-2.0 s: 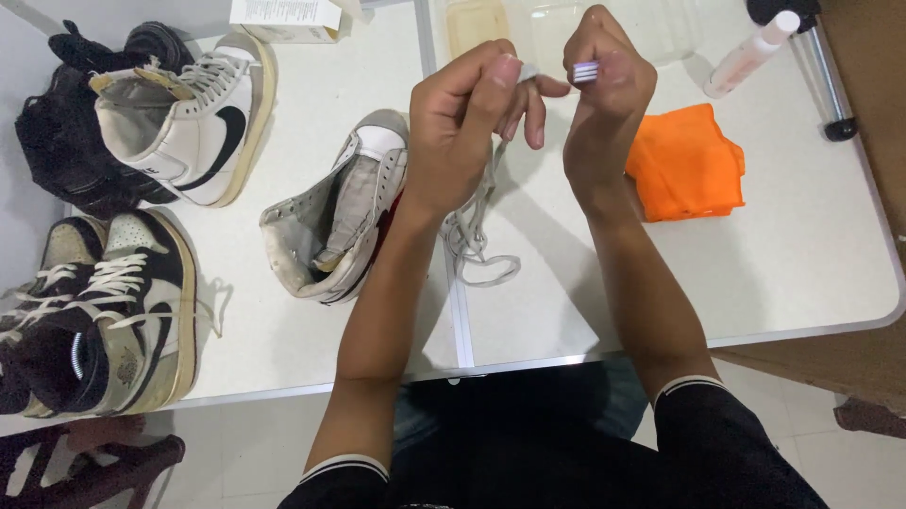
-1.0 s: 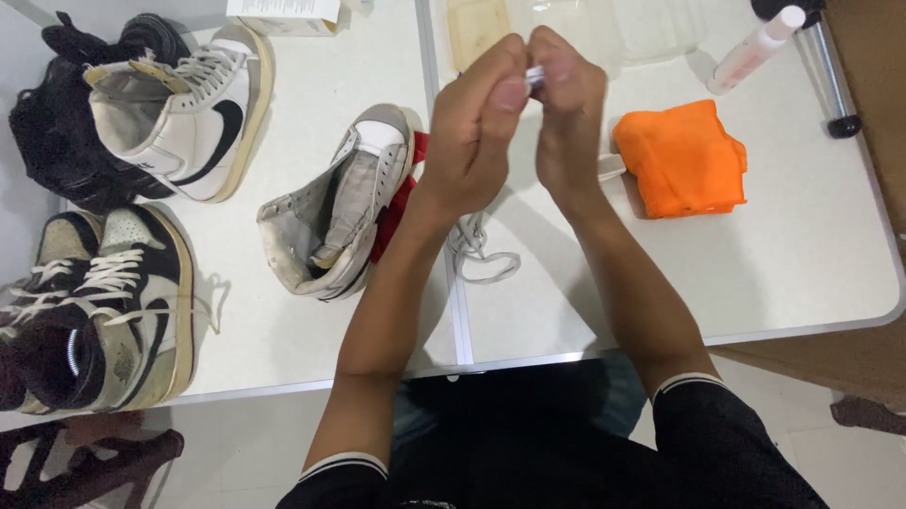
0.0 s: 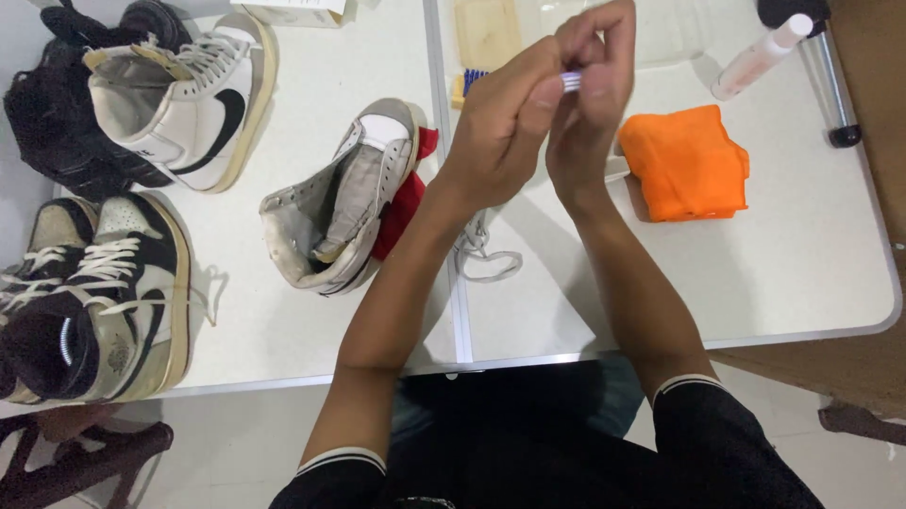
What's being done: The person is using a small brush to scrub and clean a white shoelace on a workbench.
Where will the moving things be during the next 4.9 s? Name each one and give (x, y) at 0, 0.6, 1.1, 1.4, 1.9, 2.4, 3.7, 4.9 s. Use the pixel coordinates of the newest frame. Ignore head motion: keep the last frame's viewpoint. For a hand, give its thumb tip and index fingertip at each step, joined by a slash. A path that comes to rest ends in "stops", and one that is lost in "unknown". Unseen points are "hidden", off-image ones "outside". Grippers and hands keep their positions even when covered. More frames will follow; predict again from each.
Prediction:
left hand: (549, 83)/(569, 98) (546, 80)/(556, 107) (546, 92)/(547, 122) (541, 93)/(551, 119) (558, 90)/(556, 117) (548, 95)/(535, 126) (547, 95)/(546, 122) (549, 109)/(529, 142)
right hand: (593, 70)/(575, 51) (577, 74)/(579, 29) (576, 61)/(574, 18) (572, 64)/(560, 26) (573, 70)/(573, 27) (575, 64)/(575, 24) (584, 69)/(586, 20) (582, 68)/(600, 16)

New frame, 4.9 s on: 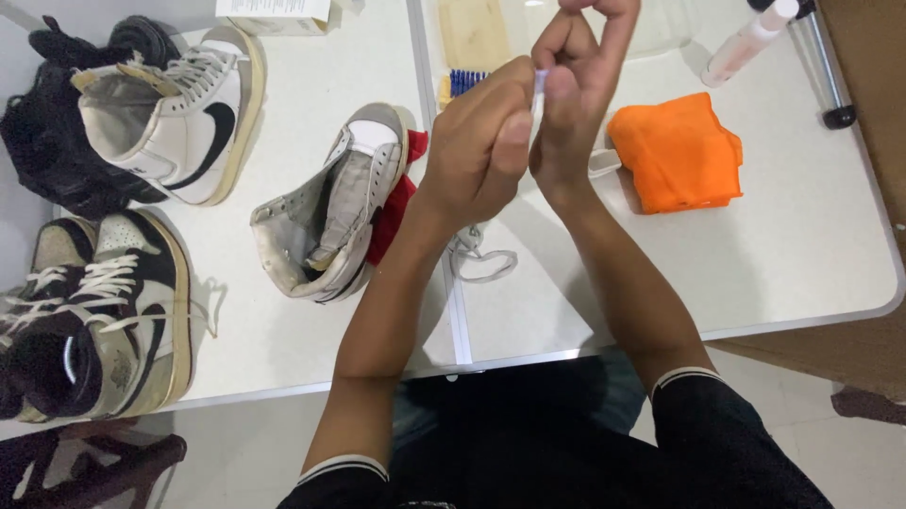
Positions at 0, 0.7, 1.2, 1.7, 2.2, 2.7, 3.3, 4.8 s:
white shoelace: (469, 246) (469, 242) (465, 244) (467, 239) (469, 243) (466, 240) (466, 239) (466, 202)
small purple toothbrush: (541, 78) (536, 81) (542, 81) (533, 93) (533, 74) (535, 90) (534, 98) (566, 55)
left hand: (520, 110)/(506, 144) (519, 101)/(510, 131) (523, 102)/(517, 129) (518, 82)/(521, 109) (513, 102)/(507, 131) (518, 87)/(523, 111) (521, 89)/(532, 107) (431, 28)/(436, 96)
right hand: (552, 67)/(571, 13) (548, 66)/(567, 17) (558, 77)/(566, 14) (550, 61)/(565, 7) (543, 55)/(557, 15) (537, 62)/(549, 12) (551, 67)/outside (599, 36)/(547, 5)

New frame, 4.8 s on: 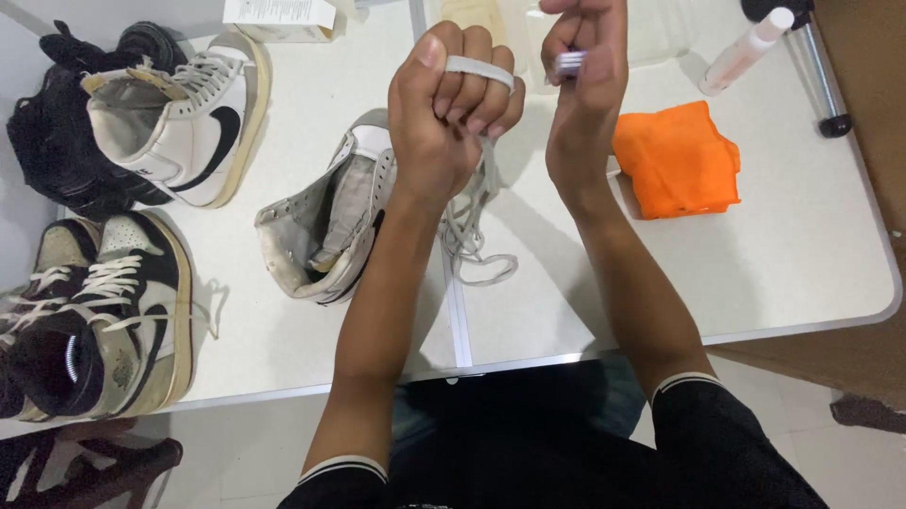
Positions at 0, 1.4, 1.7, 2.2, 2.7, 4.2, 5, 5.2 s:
white shoelace: (471, 205) (478, 201) (481, 195) (471, 185) (468, 193) (466, 199) (472, 235) (471, 235)
small purple toothbrush: (569, 64) (609, 105) (608, 102) (589, 88) (631, 65) (585, 59) (540, 80) (534, 88)
left hand: (440, 37)/(444, 102) (530, 75)/(545, 101) (512, 72)/(534, 108) (447, 50)/(479, 64) (474, 40)/(523, 35) (459, 58)/(452, 99) (509, 84)/(511, 118) (507, 82)/(510, 115)
right hand: (602, 46)/(551, 16) (553, 29)/(558, 29) (545, 31)/(553, 33) (516, 65)/(526, 41) (558, 21)/(564, 12) (511, 68)/(528, 41) (569, 36)/(547, 88) (565, 42)/(545, 94)

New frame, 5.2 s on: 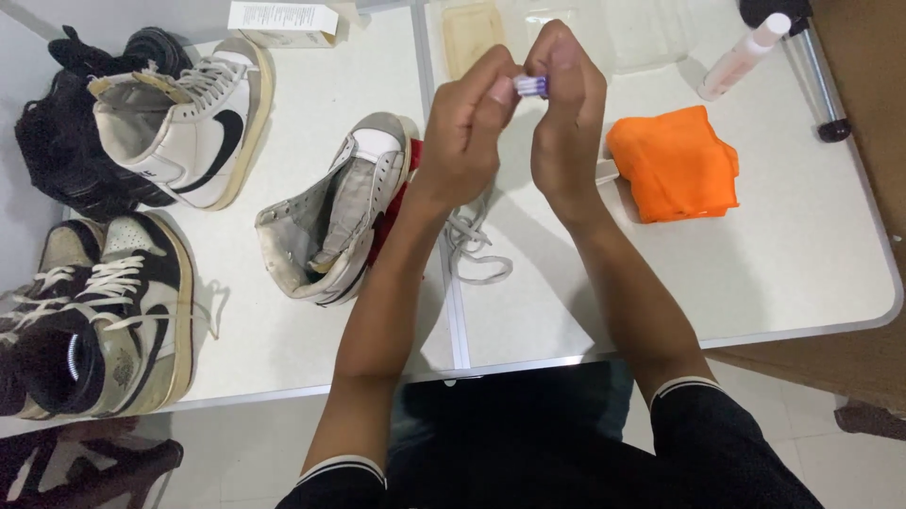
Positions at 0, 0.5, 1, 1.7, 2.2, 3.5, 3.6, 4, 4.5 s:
white shoelace: (469, 232) (472, 235) (473, 242) (471, 232) (473, 237) (481, 245) (481, 242) (478, 242) (466, 249)
left hand: (506, 80)/(509, 113) (498, 98)/(513, 120) (505, 106)/(497, 136) (491, 85)/(510, 116) (506, 99)/(497, 128) (510, 112)/(513, 140) (508, 105)/(511, 135) (509, 102)/(504, 136) (504, 105)/(513, 131)
right hand: (563, 41)/(544, 92) (570, 42)/(550, 83) (583, 37)/(561, 78) (565, 38)/(551, 81) (577, 43)/(559, 84) (553, 63)/(560, 60) (548, 69)/(559, 59) (549, 92)/(549, 73) (548, 70)/(551, 41)

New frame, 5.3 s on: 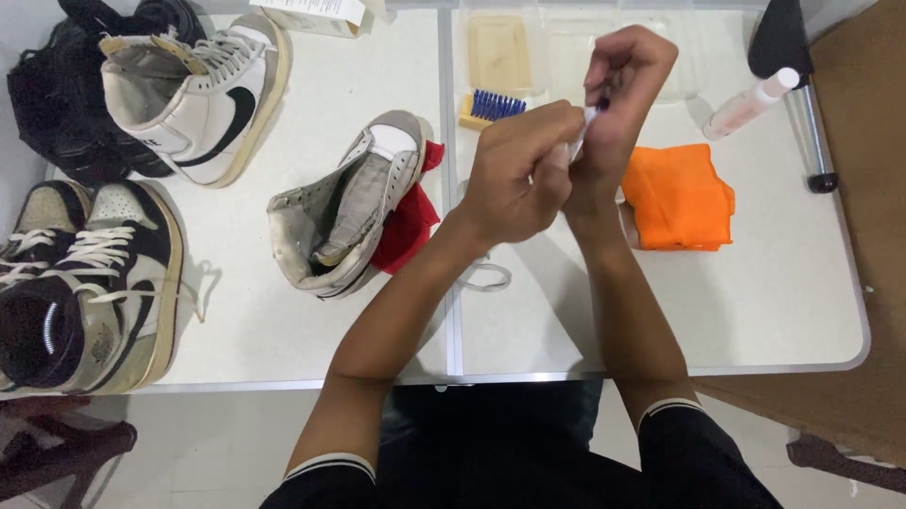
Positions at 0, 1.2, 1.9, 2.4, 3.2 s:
white shoelace: (484, 273) (486, 235) (487, 260) (489, 256) (496, 260)
small purple toothbrush: (592, 112) (611, 100) (569, 122) (566, 119) hidden
left hand: (562, 141)/(550, 168) (520, 93)/(516, 145) (537, 125)/(543, 148) (545, 127)/(538, 153) (550, 138)/(546, 159)
right hand: (601, 83)/(599, 53) (643, 85)/(592, 51) (591, 110)/(566, 57) (561, 102)/(551, 51) (564, 92)/(576, 34)

